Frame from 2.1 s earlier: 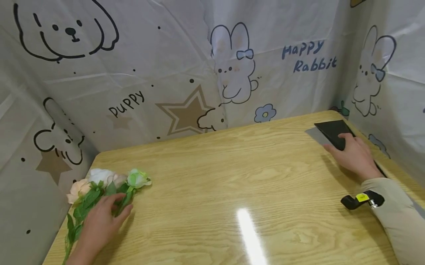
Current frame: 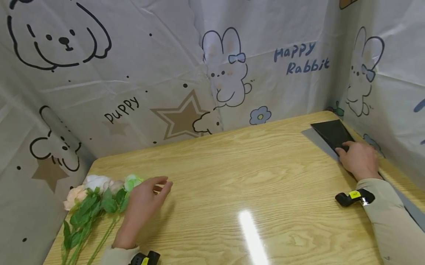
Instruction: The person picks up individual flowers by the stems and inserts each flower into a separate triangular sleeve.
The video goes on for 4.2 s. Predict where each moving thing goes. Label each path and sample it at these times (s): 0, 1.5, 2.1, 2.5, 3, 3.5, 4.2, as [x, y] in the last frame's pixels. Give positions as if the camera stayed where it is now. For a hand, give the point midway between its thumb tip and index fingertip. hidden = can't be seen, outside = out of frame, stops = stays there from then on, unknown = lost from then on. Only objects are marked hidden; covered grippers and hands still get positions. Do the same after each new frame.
black triangular flower sleeve: [337, 137] [321, 139] [285, 161] [271, 175] [276, 181] [275, 183] [278, 184]
left hand: [168, 178] [210, 169] [215, 172] [215, 173] [215, 175] [217, 177] [218, 178]
right hand: [333, 147] [307, 138] [267, 159] [255, 173] [251, 182] [248, 182] [223, 177]

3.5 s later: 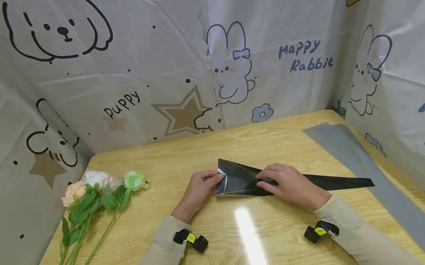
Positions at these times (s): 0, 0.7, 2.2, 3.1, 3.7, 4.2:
left hand: [219, 175] [220, 176] [222, 177] [224, 179] [225, 182] [225, 183]
right hand: [251, 180] [225, 175] [227, 176] [222, 182] stops

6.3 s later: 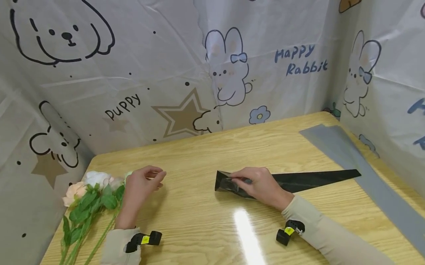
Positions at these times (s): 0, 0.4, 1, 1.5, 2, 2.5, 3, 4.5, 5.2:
pale green rose with stem: [129, 176] [129, 176] [129, 176] [130, 182] [135, 176] [134, 165] [138, 153] [83, 135] [94, 146]
left hand: [163, 169] [142, 176] [130, 187] [128, 194] [131, 190] [134, 172] [136, 161] [105, 140] [115, 146]

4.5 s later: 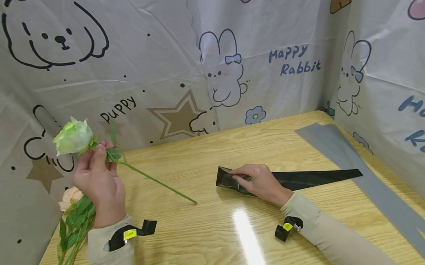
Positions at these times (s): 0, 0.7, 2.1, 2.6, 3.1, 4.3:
pale green rose with stem: [75, 138] [86, 151] [133, 151] [138, 155] [153, 152] [188, 165]
left hand: [100, 143] [110, 149] [150, 149] [155, 151] [168, 152] [199, 165]

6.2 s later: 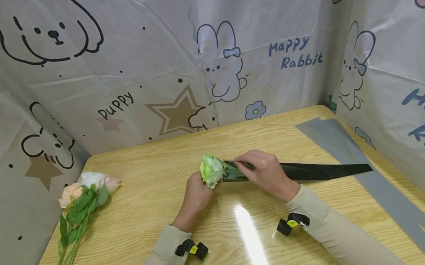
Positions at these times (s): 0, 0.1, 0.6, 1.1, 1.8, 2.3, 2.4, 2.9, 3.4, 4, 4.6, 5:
black triangular flower sleeve: [291, 172] [291, 172] [294, 169] [296, 169] [287, 175] [292, 179] [296, 182] [302, 191] [298, 196] [300, 173] [296, 169] [295, 171]
pale green rose with stem: [212, 171] [213, 171] [214, 168] [215, 167] [204, 174] [207, 174] [208, 174] [211, 175] [209, 170] [203, 157] [206, 165] [206, 167]
left hand: [214, 175] [214, 176] [217, 179] [235, 185] [230, 178] [232, 180] [233, 180] [236, 182] [225, 186] [200, 174] [192, 164] [194, 164]
right hand: [230, 162] [231, 160] [235, 155] [237, 153] [224, 173] [229, 162] [229, 160] [230, 163] [229, 160] [228, 147] [226, 153] [225, 155]

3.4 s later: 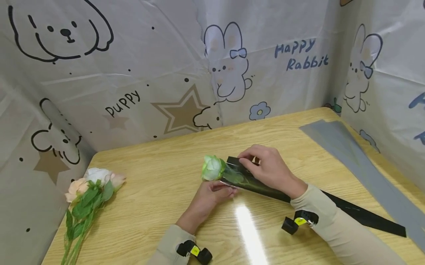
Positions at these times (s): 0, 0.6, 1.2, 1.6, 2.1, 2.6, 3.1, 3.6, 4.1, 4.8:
black triangular flower sleeve: [302, 197] [305, 173] [301, 170] [299, 171] [298, 173] [295, 172] [292, 171] [290, 173] stops
pale green rose with stem: [213, 169] [208, 156] [210, 164] [211, 166] [213, 167] [216, 168] [219, 170] [221, 172] stops
left hand: [229, 185] [204, 172] [196, 163] [198, 163] [202, 163] [205, 164] [208, 164] [211, 165] stops
right hand: [234, 159] [233, 146] [231, 152] [229, 155] [227, 157] [226, 159] [225, 160] stops

